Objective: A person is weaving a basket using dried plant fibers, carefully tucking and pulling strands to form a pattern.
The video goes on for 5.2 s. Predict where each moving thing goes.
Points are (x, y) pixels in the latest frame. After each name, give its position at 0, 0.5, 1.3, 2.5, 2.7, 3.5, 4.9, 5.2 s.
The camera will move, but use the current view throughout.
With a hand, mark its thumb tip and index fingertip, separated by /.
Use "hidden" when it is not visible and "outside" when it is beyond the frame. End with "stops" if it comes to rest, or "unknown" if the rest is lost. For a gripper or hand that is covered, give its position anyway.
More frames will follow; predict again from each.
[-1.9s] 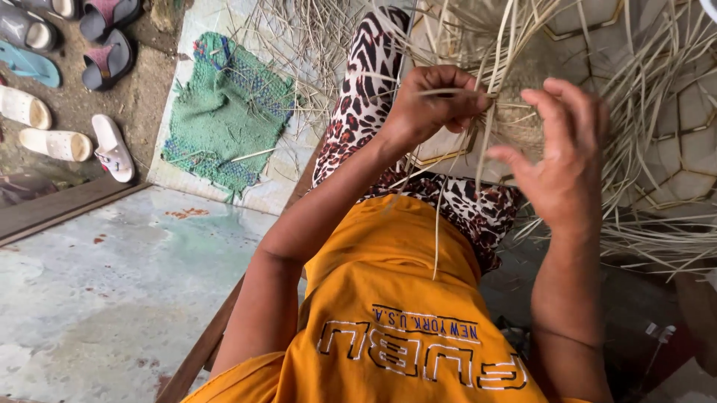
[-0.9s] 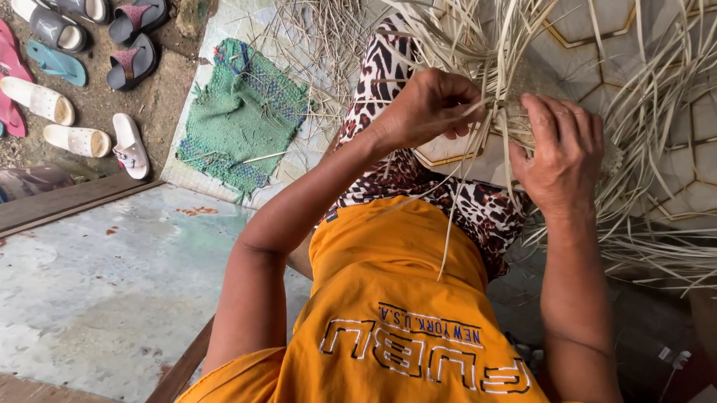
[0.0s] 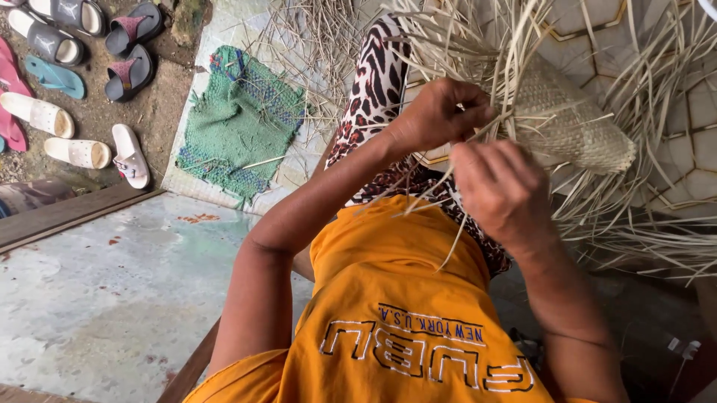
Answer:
partly woven straw basket: (549, 110) (545, 118) (543, 104) (514, 85) (519, 83) (533, 101) (532, 106) (537, 97)
left hand: (491, 117)/(488, 122) (495, 134)/(482, 141) (491, 119)/(490, 130) (490, 111)/(495, 103) (497, 116)/(499, 108) (505, 117)/(513, 114) (500, 122)/(504, 122) (498, 114)/(498, 123)
right hand: (462, 146)/(458, 149) (416, 159)/(411, 150) (498, 119)/(494, 119) (510, 79)/(517, 89) (519, 84)/(514, 83) (534, 113)/(549, 121) (510, 114)/(517, 99) (504, 103)/(514, 90)

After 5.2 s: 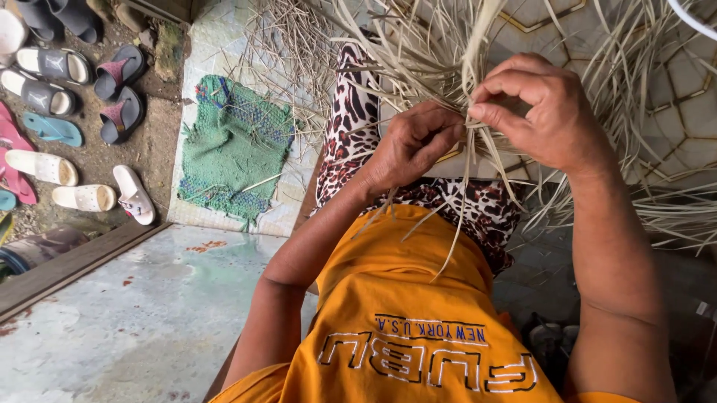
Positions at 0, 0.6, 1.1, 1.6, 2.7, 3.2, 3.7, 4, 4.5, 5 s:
partly woven straw basket: (499, 106) (519, 81) (510, 70) (502, 76) (476, 83) (467, 98) (466, 92) (471, 98) (469, 96) (476, 100)
left hand: (462, 129)/(465, 135) (448, 110)/(453, 119) (447, 99)/(452, 106) (447, 107)/(452, 103) (445, 110)/(453, 111) (438, 124)/(440, 134) (442, 127)/(445, 137) (447, 129)/(452, 138) stops
right hand: (469, 113)/(476, 100) (462, 116)/(451, 117) (462, 124)/(458, 129) (463, 115)/(461, 84) (450, 105)/(455, 105) (455, 75)/(453, 76) (453, 104)/(454, 98) (455, 107)/(466, 105) (447, 93)/(445, 92) (461, 113)/(452, 96)

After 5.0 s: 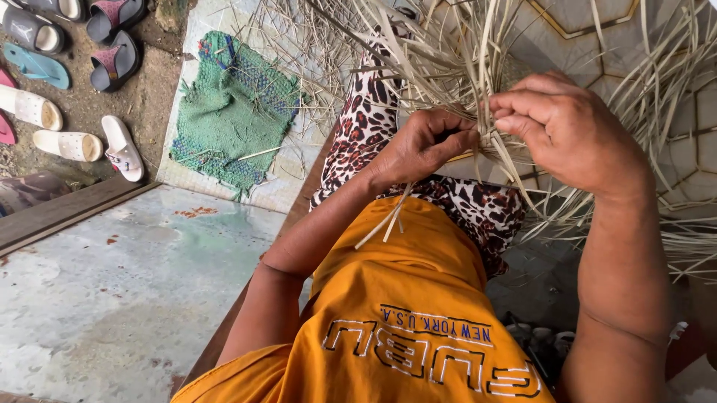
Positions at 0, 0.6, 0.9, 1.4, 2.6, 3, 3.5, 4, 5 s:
partly woven straw basket: (515, 112) (522, 108) (529, 113) (509, 96) (500, 88) (502, 81) (499, 73) (505, 84) (514, 82)
left hand: (477, 135)/(481, 148) (475, 127)/(478, 142) (475, 124)/(478, 139) (465, 119)/(467, 133) (447, 122)/(448, 132) (449, 124)/(450, 120) (452, 116)/(453, 109) (453, 108)/(453, 111) (446, 117)/(446, 130)
right hand: (496, 123)/(490, 102) (484, 137)/(492, 134) (478, 156)/(473, 146) (477, 119)/(477, 120) (455, 121)/(456, 127) (463, 113)/(454, 101) (464, 117)/(468, 110) (448, 141)/(464, 151) (472, 122)/(485, 120)

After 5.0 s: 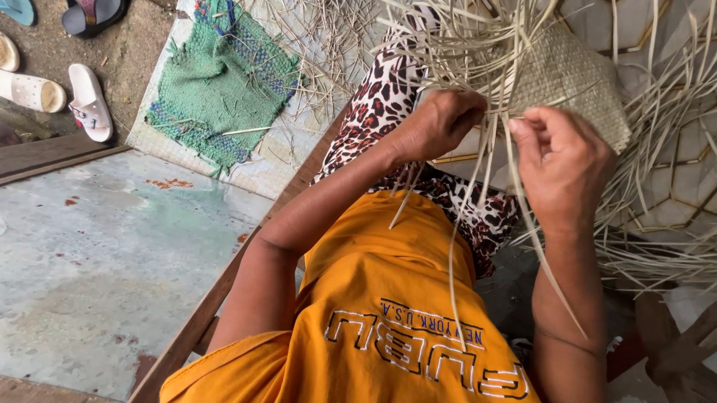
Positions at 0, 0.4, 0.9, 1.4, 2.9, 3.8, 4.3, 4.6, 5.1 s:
partly woven straw basket: (555, 87) (552, 91) (534, 93) (532, 90) (561, 88) (559, 92) (543, 88) (533, 90) (533, 89)
left hand: (478, 113)/(476, 126) (493, 120)/(494, 126) (497, 118)/(495, 120) (498, 113)/(504, 105) (499, 109)/(500, 109) (501, 119)/(502, 122) (496, 124)/(493, 133) (498, 127)/(498, 130) (492, 128)/(493, 123)
right hand: (506, 121)/(519, 121) (501, 128)/(503, 115) (515, 94)/(524, 101) (517, 106)/(539, 117) (518, 116)/(508, 116) (516, 101)/(508, 101) (508, 102)/(515, 99) (497, 109)/(511, 104) (502, 106)/(513, 101)

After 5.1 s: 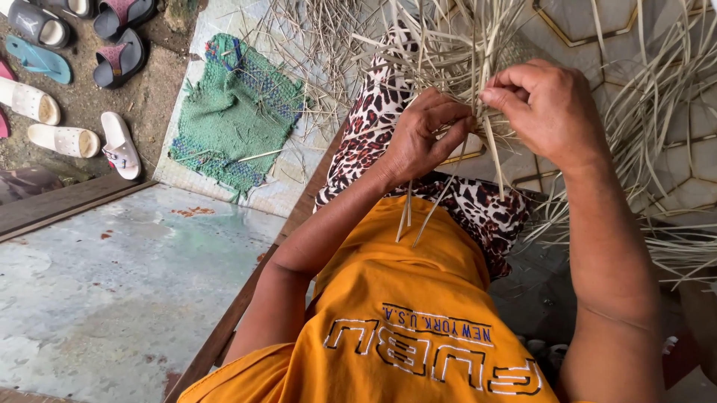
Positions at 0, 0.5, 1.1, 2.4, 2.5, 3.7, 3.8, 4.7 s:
partly woven straw basket: (510, 81) (528, 79) (514, 85) (531, 86) (531, 87) (498, 74) (504, 74) (510, 76)
left hand: (473, 122)/(475, 117) (474, 121)/(482, 124) (472, 118)/(474, 122) (471, 106)/(478, 120) (472, 113)/(477, 125) (459, 112)/(459, 121) (452, 106)/(457, 119) (456, 122)/(453, 127)
right hand: (484, 100)/(494, 94) (476, 110)/(482, 94) (482, 110)/(485, 94) (473, 129)/(480, 135) (474, 129)/(478, 135) (475, 90)/(471, 99) (466, 102)/(466, 101) (472, 121)/(484, 110)

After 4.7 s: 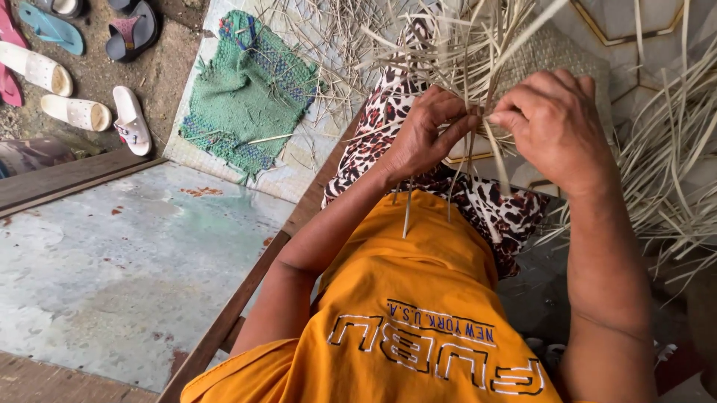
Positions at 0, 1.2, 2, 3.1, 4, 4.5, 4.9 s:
partly woven straw basket: (538, 78) (536, 87) (528, 98) (562, 96) (553, 81) (545, 84) (544, 77)
left hand: (477, 123)/(473, 128) (476, 121)/(474, 131) (471, 126)/(465, 139) (484, 118)/(481, 124) (474, 113)/(459, 124) (476, 112)/(458, 121) (466, 110)/(463, 108)
right hand: (493, 122)/(507, 111) (492, 125)/(483, 120) (479, 112)/(486, 104) (489, 115)/(498, 113) (486, 144)/(479, 139) (554, 129)/(567, 115) (562, 112)/(570, 102)

